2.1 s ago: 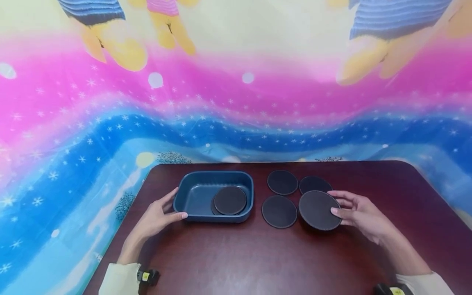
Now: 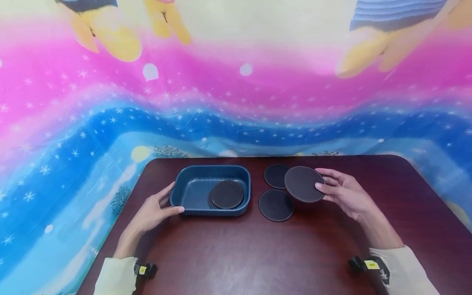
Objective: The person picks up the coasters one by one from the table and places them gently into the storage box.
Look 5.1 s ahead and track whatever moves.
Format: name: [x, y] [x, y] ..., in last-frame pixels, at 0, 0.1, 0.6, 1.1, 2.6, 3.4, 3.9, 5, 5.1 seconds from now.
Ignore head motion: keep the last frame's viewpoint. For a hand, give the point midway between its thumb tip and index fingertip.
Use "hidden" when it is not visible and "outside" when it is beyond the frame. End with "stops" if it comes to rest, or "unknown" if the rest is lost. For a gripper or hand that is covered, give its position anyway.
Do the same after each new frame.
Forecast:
round dark brown coaster: [305, 184] [303, 182] [289, 179] [281, 178] [255, 181] [246, 182] [241, 182] [231, 184] [230, 184]
right hand: [319, 177] [316, 175] [303, 171] [294, 170] [268, 173] [258, 174] [253, 174] [242, 176] [241, 176]

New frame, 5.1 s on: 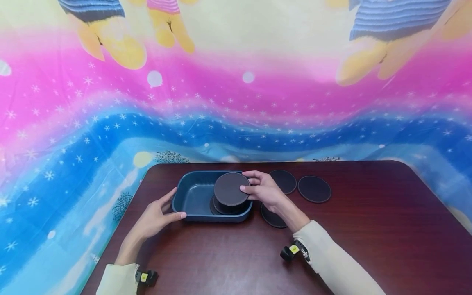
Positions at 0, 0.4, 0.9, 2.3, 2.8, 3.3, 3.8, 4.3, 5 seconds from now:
round dark brown coaster: [232, 188] [231, 189] [229, 190] [227, 193] [227, 194] [230, 200] stops
right hand: [243, 181] [241, 182] [239, 181] [234, 184] [233, 184] [235, 182] [261, 175] [295, 174] [317, 176]

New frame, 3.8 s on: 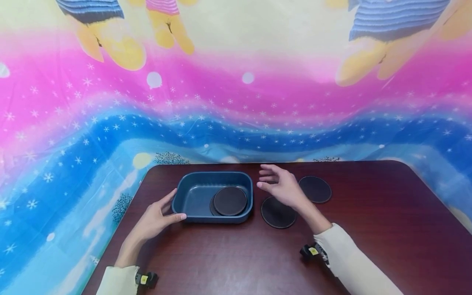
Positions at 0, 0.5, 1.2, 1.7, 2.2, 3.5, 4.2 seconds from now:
right hand: [261, 175] [295, 174] [317, 176] [318, 184] [321, 183] [325, 181] [324, 178]

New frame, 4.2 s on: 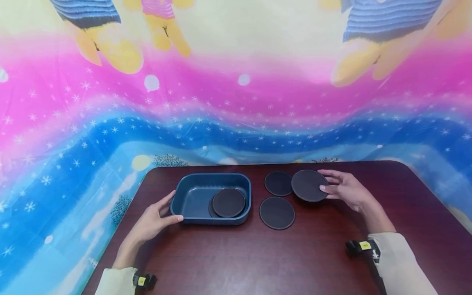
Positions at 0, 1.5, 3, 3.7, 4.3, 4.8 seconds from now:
round dark brown coaster: [310, 186] [302, 185] [295, 185] [288, 185] [279, 183] [272, 185]
right hand: [322, 179] [314, 179] [307, 179] [301, 179] [291, 177] [283, 179]

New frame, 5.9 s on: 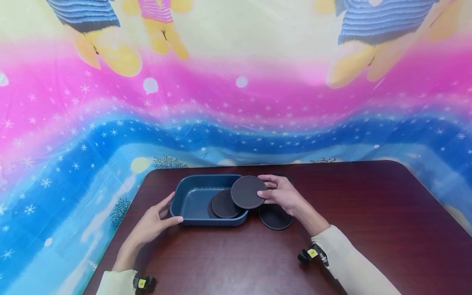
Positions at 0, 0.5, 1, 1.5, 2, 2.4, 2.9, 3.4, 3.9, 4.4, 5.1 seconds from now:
round dark brown coaster: [249, 192] [243, 193] [240, 192] [234, 192] [229, 193] [228, 195] [227, 197] [227, 199] stops
right hand: [260, 185] [255, 186] [250, 185] [243, 184] [238, 184] [236, 186] [233, 188] [232, 187] [254, 178] [276, 173] [281, 175]

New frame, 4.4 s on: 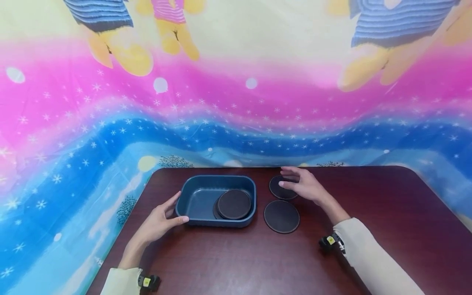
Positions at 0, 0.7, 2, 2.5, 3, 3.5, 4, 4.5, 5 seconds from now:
round dark brown coaster: [284, 188] [284, 186] [289, 186] [296, 187] [300, 187] [303, 185] [303, 187] [301, 186] [297, 183]
right hand: [282, 175] [288, 178] [296, 178] [305, 179] [312, 181] [314, 178] [315, 179] [314, 180] [310, 179]

